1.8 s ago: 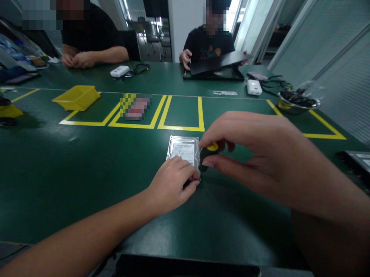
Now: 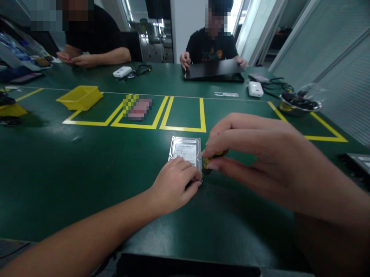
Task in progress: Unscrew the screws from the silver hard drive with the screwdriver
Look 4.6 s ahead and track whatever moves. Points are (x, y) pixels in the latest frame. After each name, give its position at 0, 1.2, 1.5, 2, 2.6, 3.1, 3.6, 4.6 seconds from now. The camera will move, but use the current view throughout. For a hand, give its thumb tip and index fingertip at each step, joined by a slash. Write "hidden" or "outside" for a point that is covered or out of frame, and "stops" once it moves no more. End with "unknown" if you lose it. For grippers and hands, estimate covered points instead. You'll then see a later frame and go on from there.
black and yellow screwdriver: (209, 162) (219, 162) (218, 160) (219, 165) (220, 158) (220, 157) (218, 161) (218, 163)
right hand: (215, 160)/(207, 163) (228, 165)/(211, 164) (229, 162)/(211, 157) (236, 166)/(207, 158) (219, 161)/(231, 159) (211, 154)/(229, 154) (232, 159)/(214, 160) (242, 159)/(203, 158)

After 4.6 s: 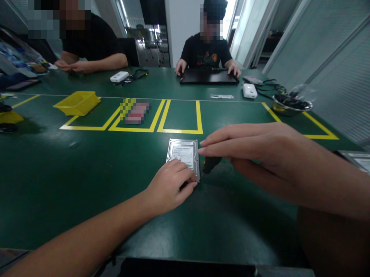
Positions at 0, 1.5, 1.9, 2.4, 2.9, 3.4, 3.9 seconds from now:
black and yellow screwdriver: (210, 163) (219, 153) (211, 157) (205, 158) (214, 155) stops
right hand: (232, 158)/(196, 159) (221, 158)/(226, 149) (212, 163)/(215, 157) (203, 168)/(206, 162) (214, 161)/(217, 157) (210, 162)/(213, 159) (212, 160)/(215, 155)

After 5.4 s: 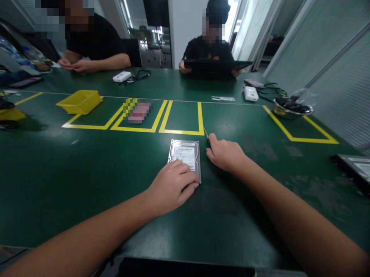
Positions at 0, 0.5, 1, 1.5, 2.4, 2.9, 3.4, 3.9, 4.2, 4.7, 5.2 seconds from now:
black and yellow screwdriver: (208, 141) (208, 141) (206, 141) (206, 143) (201, 147) stops
silver hard drive: (184, 160) (184, 160) (184, 160) (184, 161) (182, 160) (182, 159) (179, 159) (179, 164) (182, 167) (182, 170) (180, 171)
left hand: (197, 184)/(198, 184) (197, 184)/(198, 184) (193, 178)/(195, 179) (185, 167)/(180, 146) (178, 159)/(172, 140) (186, 173)/(185, 148) (198, 200)/(192, 154) (162, 151)/(166, 139) (155, 146)/(162, 139) (153, 147)/(160, 141) (150, 145)/(157, 139)
right hand: (209, 148)/(211, 142) (206, 148)/(209, 142) (204, 147)/(207, 144) (203, 147)/(207, 142) (182, 168)/(181, 146) (180, 173)/(180, 150) (175, 176)/(172, 146) (168, 184)/(175, 148) (174, 192)/(174, 153) (175, 197)/(183, 155) (176, 195)/(184, 150)

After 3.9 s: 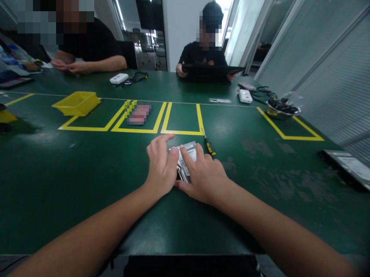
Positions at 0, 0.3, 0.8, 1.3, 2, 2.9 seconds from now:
silver hard drive: (187, 162) (189, 165) (189, 167) (187, 168) (190, 168) (199, 169)
left hand: (175, 148)/(175, 137) (168, 144)/(171, 138) (165, 145)/(171, 140) (162, 143)/(167, 137) (163, 144)/(167, 137) (166, 143)/(170, 139)
right hand: (178, 181)/(182, 146) (184, 188)/(182, 151) (185, 193)/(190, 153) (186, 191)/(191, 148) (194, 193)/(191, 147) (208, 194)/(205, 148)

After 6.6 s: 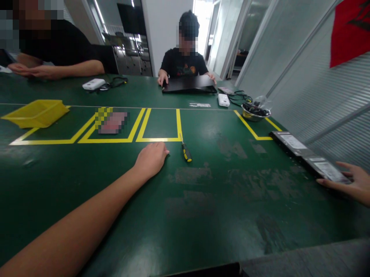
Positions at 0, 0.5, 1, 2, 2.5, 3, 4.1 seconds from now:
silver hard drive: (325, 170) (313, 164) (308, 161) (298, 156) (292, 156) (290, 158) (290, 164)
silver hard drive: (290, 142) (284, 138) (282, 136) (278, 132) stops
left hand: (167, 150)/(163, 153) (164, 153)/(162, 156) (158, 152)/(159, 154) (205, 218)/(195, 213) unknown
right hand: (321, 173)/(338, 165) (306, 165)/(322, 156) unknown

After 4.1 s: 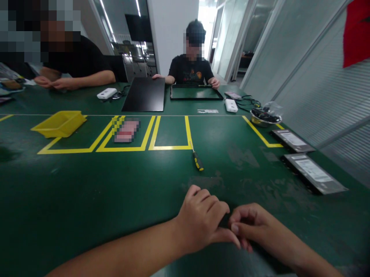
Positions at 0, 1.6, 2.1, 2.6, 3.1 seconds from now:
left hand: (246, 240)/(222, 215) outside/(230, 271) (239, 276)/(229, 270) (236, 272)/(229, 269) outside/(228, 270)
right hand: (228, 223)/(231, 232) (279, 156)/(283, 152) (281, 158)/(283, 159) (295, 166)/(301, 173) (300, 168)/(303, 178)

